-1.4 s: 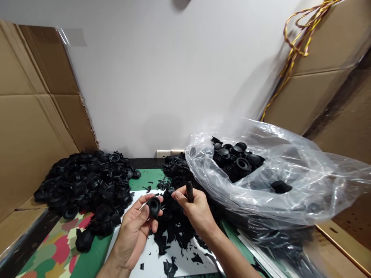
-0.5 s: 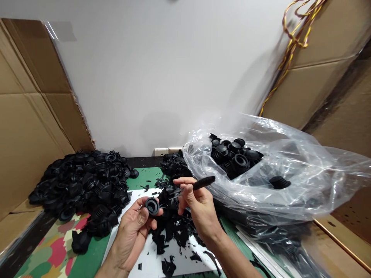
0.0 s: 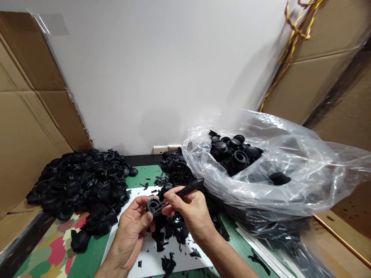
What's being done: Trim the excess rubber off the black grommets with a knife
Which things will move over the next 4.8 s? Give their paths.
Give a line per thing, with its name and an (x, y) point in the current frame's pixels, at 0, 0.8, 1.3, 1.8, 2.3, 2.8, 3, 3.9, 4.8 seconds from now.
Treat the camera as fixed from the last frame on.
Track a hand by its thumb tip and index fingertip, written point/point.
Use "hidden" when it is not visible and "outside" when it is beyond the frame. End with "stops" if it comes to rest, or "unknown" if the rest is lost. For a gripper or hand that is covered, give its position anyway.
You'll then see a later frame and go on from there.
black rubber grommet: (154, 206) (146, 203) (155, 207) (157, 209) (158, 211) (152, 207) (155, 209) (151, 205) (157, 210)
black-handled trimming knife: (180, 194) (189, 187) (191, 192) (182, 199) (181, 200) (186, 191) (184, 194) (183, 192) (179, 201)
left hand: (154, 211)/(151, 201) (144, 205)/(141, 197) (156, 211)/(153, 202) (159, 214)/(156, 205) (159, 215)/(155, 206) (154, 210)/(150, 205) (156, 213)/(153, 205) (154, 208)/(147, 199) (161, 213)/(154, 199)
right hand: (167, 194)/(165, 197) (174, 185)/(178, 196) (173, 191)/(175, 193) (164, 201)/(165, 202) (166, 201)/(164, 206) (171, 192)/(173, 194) (167, 197)/(169, 197) (172, 193)/(174, 202) (162, 203)/(162, 206)

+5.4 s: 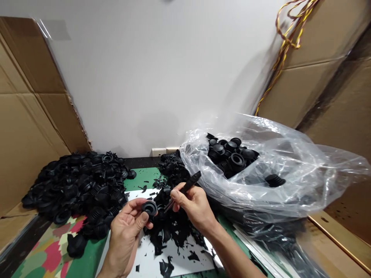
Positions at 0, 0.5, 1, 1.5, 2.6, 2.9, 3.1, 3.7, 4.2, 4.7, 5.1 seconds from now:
black rubber grommet: (150, 209) (153, 213) (158, 215) (160, 218) (158, 218) (159, 218) (160, 218) (160, 218) (160, 220) (162, 222) (167, 230)
black-handled trimming knife: (184, 190) (177, 200) (187, 198) (182, 203) (189, 187) (187, 192) (185, 197) (178, 198) (195, 196) (190, 205) (189, 215)
left hand: (151, 210)/(146, 201) (152, 211)/(150, 203) (160, 217)/(155, 206) (162, 220)/(158, 211) (157, 213)/(158, 212) (159, 216)/(160, 212) (160, 216)/(160, 214) (163, 220)/(160, 215) (161, 218)/(159, 213) (162, 221)/(162, 213) (167, 227)/(166, 226)
right hand: (170, 190)/(173, 199) (162, 209)/(165, 212) (169, 202)/(171, 204) (165, 207)/(164, 211) (182, 186)/(179, 194) (174, 194)/(175, 196) (168, 202)/(169, 204) (162, 201)/(163, 209) (178, 202)/(180, 209) (172, 207)/(172, 211) (176, 209)/(172, 215)

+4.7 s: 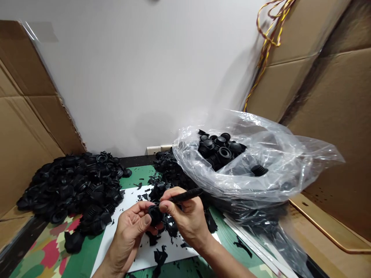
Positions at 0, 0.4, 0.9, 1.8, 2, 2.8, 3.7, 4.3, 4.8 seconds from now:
black rubber grommet: (154, 215) (159, 222) (155, 217) (156, 216) (153, 215) (154, 209) (156, 224) (157, 217) (157, 216)
black-handled trimming knife: (180, 198) (178, 207) (184, 199) (191, 190) (186, 194) (171, 202) (166, 211) (172, 200) (169, 202)
left hand: (153, 214)/(155, 207) (158, 218)/(158, 218) (156, 217)/(155, 214) (156, 218)/(154, 213) (157, 217)/(149, 211) (155, 212)/(154, 200) (151, 222)/(157, 215) (156, 214)/(153, 209) (152, 211)/(153, 212)
right hand: (163, 200)/(163, 204) (166, 202)/(163, 208) (167, 202)/(167, 206) (179, 188)/(179, 199) (176, 190)/(176, 201) (157, 208)/(158, 207) (162, 214)/(160, 222) (161, 209)/(163, 212) (159, 204)/(166, 215)

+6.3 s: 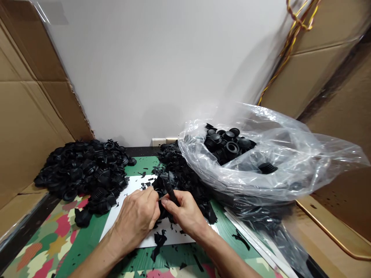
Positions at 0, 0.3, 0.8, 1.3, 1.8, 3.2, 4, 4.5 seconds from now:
black-handled trimming knife: (171, 194) (176, 191) (172, 194) (178, 188) (175, 193) (176, 188) (174, 188) (173, 193)
left hand: (152, 199)/(155, 209) (146, 194)/(142, 210) (151, 201)/(155, 210) (149, 193)/(146, 210) (163, 207)/(162, 195) (157, 206)/(158, 198) (157, 204)/(159, 199) (160, 207)/(160, 201)
right hand: (162, 200)/(166, 207) (168, 197)/(168, 203) (165, 200)/(165, 208) (167, 194)/(167, 200) (167, 195)/(163, 194) (166, 201)/(165, 196) (162, 196)/(165, 199) (166, 198)/(165, 204)

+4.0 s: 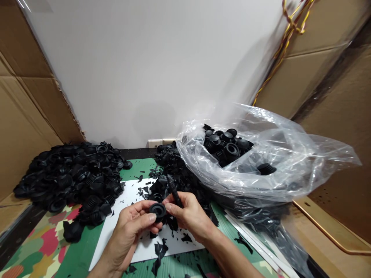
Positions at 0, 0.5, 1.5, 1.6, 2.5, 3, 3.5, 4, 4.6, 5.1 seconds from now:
black-handled trimming knife: (174, 193) (174, 199) (161, 209) (161, 209) (178, 196) (154, 215) (180, 189) (176, 195) (169, 196) (175, 192)
left hand: (158, 213)/(159, 206) (162, 216)/(161, 208) (167, 223)/(159, 218) (168, 225)/(162, 217) (159, 207)/(163, 206) (163, 219)/(164, 208) (160, 207)/(165, 207) (158, 207)/(160, 202) stops
right hand: (163, 203)/(165, 206) (167, 204)/(166, 211) (169, 213)/(168, 218) (169, 214)/(168, 218) (170, 197)/(169, 205) (165, 211)/(160, 210) (169, 197)/(171, 199) (168, 207)/(167, 208) (159, 206)/(160, 204) (166, 208)/(163, 201)

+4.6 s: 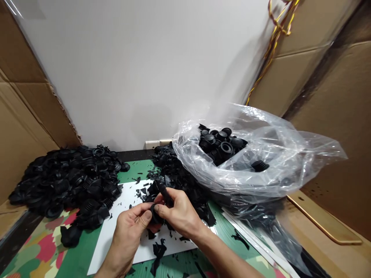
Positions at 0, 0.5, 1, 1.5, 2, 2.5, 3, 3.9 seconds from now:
black rubber grommet: (157, 214) (157, 213) (157, 213) (155, 215) (153, 208) (157, 213) (153, 210) (146, 213)
black-handled trimming knife: (166, 197) (172, 193) (170, 201) (157, 206) (179, 191) (163, 202) (175, 196) (177, 191)
left hand: (156, 210)/(158, 205) (156, 207)/(159, 203) (155, 208)/(157, 205) (162, 216)/(158, 216) (151, 203)/(158, 204) (157, 207)/(160, 210) (151, 206)/(156, 205) (143, 208)/(148, 201)
right hand: (157, 207)/(157, 205) (163, 210)/(160, 202) (163, 205)/(164, 213) (165, 211)/(164, 216) (176, 196)/(176, 202) (167, 207)/(164, 212) (173, 200)/(173, 203) (171, 191)/(173, 202)

